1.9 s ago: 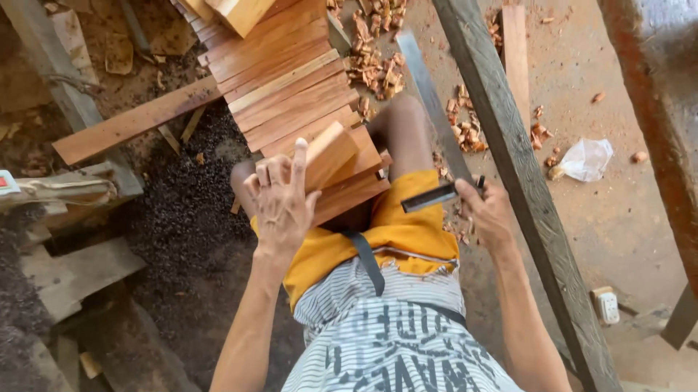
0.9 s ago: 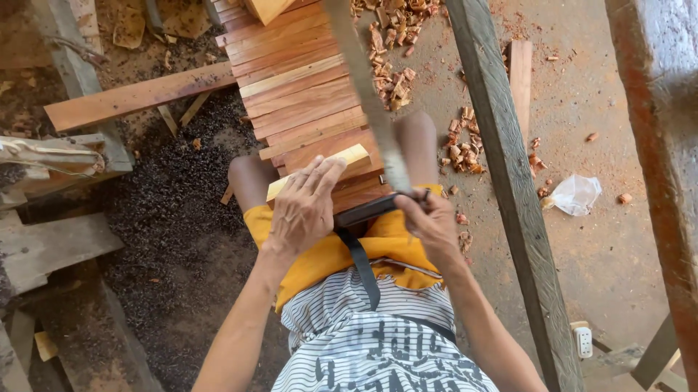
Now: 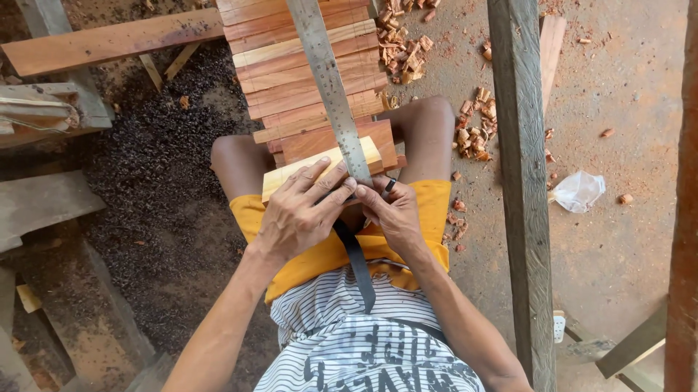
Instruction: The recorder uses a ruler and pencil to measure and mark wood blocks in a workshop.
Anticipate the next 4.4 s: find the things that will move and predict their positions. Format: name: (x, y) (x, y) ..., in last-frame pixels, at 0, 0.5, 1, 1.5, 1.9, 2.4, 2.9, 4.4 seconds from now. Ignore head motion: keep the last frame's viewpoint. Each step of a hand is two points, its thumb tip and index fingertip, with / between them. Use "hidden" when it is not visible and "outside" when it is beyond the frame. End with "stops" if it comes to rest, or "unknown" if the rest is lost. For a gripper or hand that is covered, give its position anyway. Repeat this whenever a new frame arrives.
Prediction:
steel try square with black handle: (333, 96) (333, 97) (332, 97) (333, 100) (334, 97) (324, 87) (492, 114) (420, 182)
pen with black cap: (388, 187) (388, 188) (388, 188) (428, 200) (407, 192) (392, 183) (510, 198) (442, 231)
wood block with pale edge: (322, 168) (324, 167) (324, 167) (324, 171) (324, 170) (322, 172) (300, 137) outside
left hand: (342, 202)/(351, 181) (341, 203)/(351, 183) (343, 204)/(351, 184) (341, 200)/(353, 181) (343, 199)/(353, 176) (344, 195)/(350, 170) (280, 124)/(281, 103) outside
right hand: (361, 189)/(354, 184) (364, 189)/(355, 184) (364, 189)/(355, 186) (439, 186)/(418, 181) (402, 197)/(400, 176) (384, 179)/(378, 176) (488, 190)/(480, 192) (435, 224)/(429, 229)

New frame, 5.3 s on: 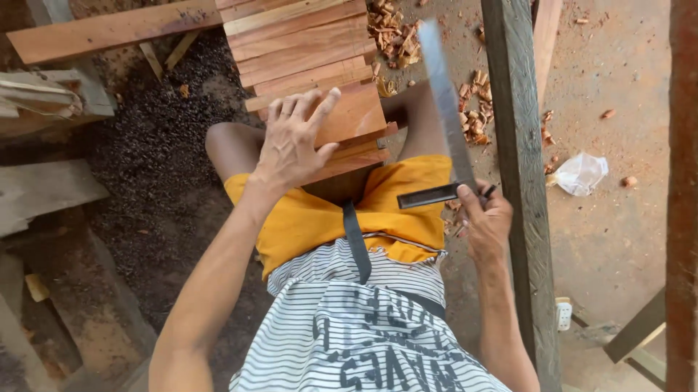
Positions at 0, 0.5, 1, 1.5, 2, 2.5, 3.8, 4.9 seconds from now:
steel try square with black handle: (450, 125) (315, 98) (380, 95) (368, 88) (315, 94) (315, 95) (315, 94) (306, 89)
pen with black cap: (487, 193) (376, 154) (429, 145) (423, 153) (369, 154) (367, 153) (369, 154) (368, 131)
reddish-brown wood block: (333, 118) (329, 130) (333, 128) (329, 128) (328, 130) (328, 128) (331, 129) (317, 125)
left hand: (337, 151)/(333, 90) (352, 177)/(327, 114) (326, 169)/(321, 118) (325, 161)/(319, 122) (337, 177)/(341, 143) (337, 177)/(343, 147) (341, 176)/(343, 145) (338, 177)/(339, 150)
right hand: (460, 186)/(459, 181) (359, 160)/(358, 161) (401, 148)/(401, 146) (402, 151)/(401, 150) (349, 156)/(348, 160) (348, 156)/(346, 160) (352, 154)/(347, 160) (351, 124)/(351, 123)

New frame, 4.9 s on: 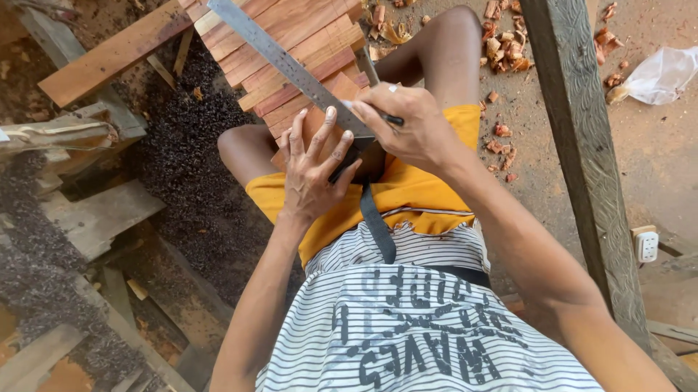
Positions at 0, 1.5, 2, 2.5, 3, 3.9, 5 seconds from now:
steel try square with black handle: (300, 78) (405, 166) (355, 141) (340, 136) (343, 136) (345, 137) (509, 113)
pen with black cap: (380, 113) (463, 167) (398, 125) (382, 99) (369, 124) (364, 122) (549, 171)
reddish-brown wood block: (322, 114) (333, 126) (317, 148) (312, 141) (312, 142) (314, 143) (335, 130)
left hand: (357, 165)/(352, 137) (356, 164)/(345, 143) (290, 149)/(279, 136) (311, 151)/(291, 136) (318, 156)/(295, 133) (318, 156)/(298, 133) (377, 178)/(344, 134)
right hand: (359, 111)/(358, 109) (429, 166)/(429, 153) (372, 124)/(380, 123) (383, 69)/(376, 86) (357, 127)/(354, 116) (350, 127)/(342, 113) (497, 157)/(484, 158)

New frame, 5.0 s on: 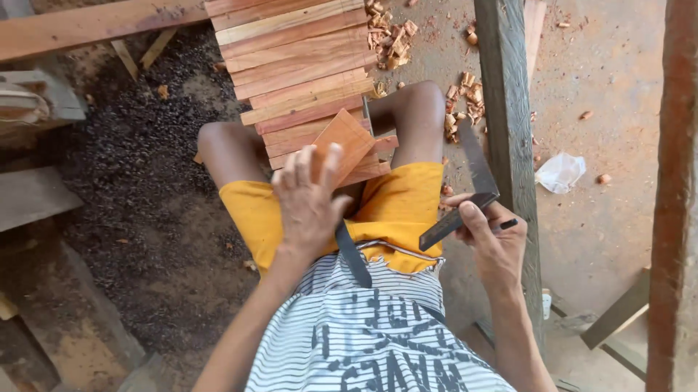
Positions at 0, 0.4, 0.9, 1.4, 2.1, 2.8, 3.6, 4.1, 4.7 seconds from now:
steel try square with black handle: (479, 174) (460, 203) (385, 186) (371, 191) (374, 185) (376, 184) (377, 184) (491, 174) (475, 179)
pen with black cap: (502, 226) (462, 243) (432, 226) (375, 125) (373, 118) (399, 99) (429, 161) (478, 209) hidden
reddish-brown wood block: (336, 152) (329, 169) (321, 173) (331, 162) (338, 149) (342, 141) (340, 138) (338, 147) (307, 168)
left hand: (361, 203)/(344, 157) (315, 187)/(315, 162) (329, 214)/(329, 188) (305, 158)/(307, 139) (319, 153)/(308, 135) (320, 151)/(308, 132) (319, 152)/(304, 132) (349, 166)/(331, 145) (303, 196)/(324, 192)
right hand: (465, 207)/(452, 205) (428, 227)/(423, 210) (397, 204)/(392, 204) (360, 135)/(360, 127) (356, 129)/(357, 121) (380, 116)/(378, 111) (403, 161)/(399, 159) (457, 192)/(439, 188) (460, 203)/(443, 202)

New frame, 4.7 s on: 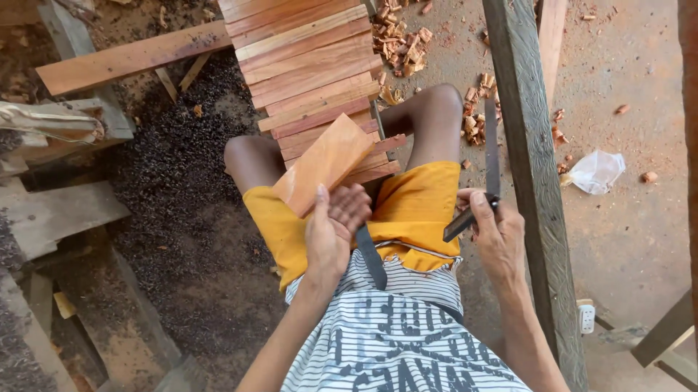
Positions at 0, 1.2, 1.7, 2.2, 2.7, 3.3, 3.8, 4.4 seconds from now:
steel try square with black handle: (493, 169) (352, 184) (329, 148) (346, 126) stops
pen with black cap: hidden hidden (361, 118) (376, 116) (377, 124) (378, 126) (377, 126) (385, 74)
reddish-brown wood block: (324, 164) (320, 167) (316, 138) (327, 123) stops
left hand: (321, 192)/(342, 189) (311, 213)/(314, 201) (285, 163)/(283, 157) (316, 134)/(304, 118) (321, 138)/(308, 122) (323, 145)/(309, 120) stops
right hand: (478, 194)/(461, 195) (380, 159)/(372, 135) (372, 153)/(339, 109) (373, 135)/(353, 99) (390, 129)/(354, 105) (393, 130)/(356, 106) (391, 130)/(354, 107) (398, 58)/(381, 66)

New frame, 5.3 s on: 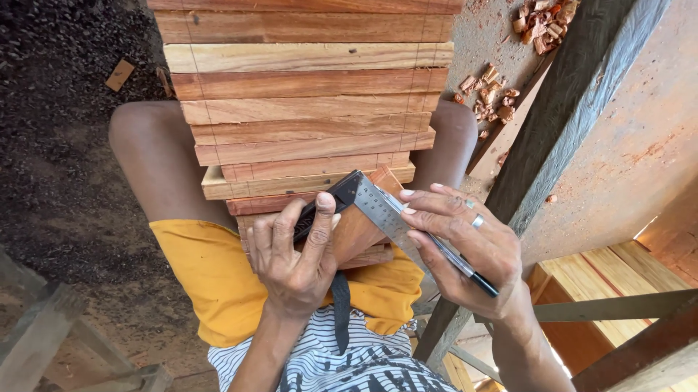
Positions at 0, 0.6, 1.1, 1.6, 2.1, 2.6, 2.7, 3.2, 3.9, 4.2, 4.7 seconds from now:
steel try square with black handle: (387, 218) (402, 241) (543, 306) (554, 270) (346, 232) (327, 201) (325, 198) (323, 193) (320, 189) (317, 188) (332, 226)
pen with black cap: (442, 246) (545, 322) outside (559, 351) (399, 281) (399, 269) (397, 268) (397, 272) (397, 268) (396, 267) (459, 302)
reddish-brown wood block: (358, 221) (365, 232) (398, 290) (376, 281) (371, 321) (343, 301) (341, 299) (341, 290) (341, 287) (342, 287) (354, 294)
left hand: (334, 219)/(331, 195) (339, 224)/(335, 204) (433, 315)/(435, 304) (356, 308)/(362, 277) (363, 337)/(375, 311) (353, 323)/(382, 315) (351, 320)/(381, 314) (352, 313)/(380, 307) (353, 310)/(382, 304) (354, 310)/(381, 304) (362, 316)/(386, 307)
right hand: (412, 232)/(411, 213) (494, 287)/(482, 283) (522, 364)/(505, 341) (521, 348)/(510, 339) (378, 289)/(369, 290) (377, 282)/(368, 273) (378, 282)/(369, 273) (380, 284)/(368, 273) (378, 280)/(366, 270) (377, 280)/(365, 269) (475, 303)/(462, 289)

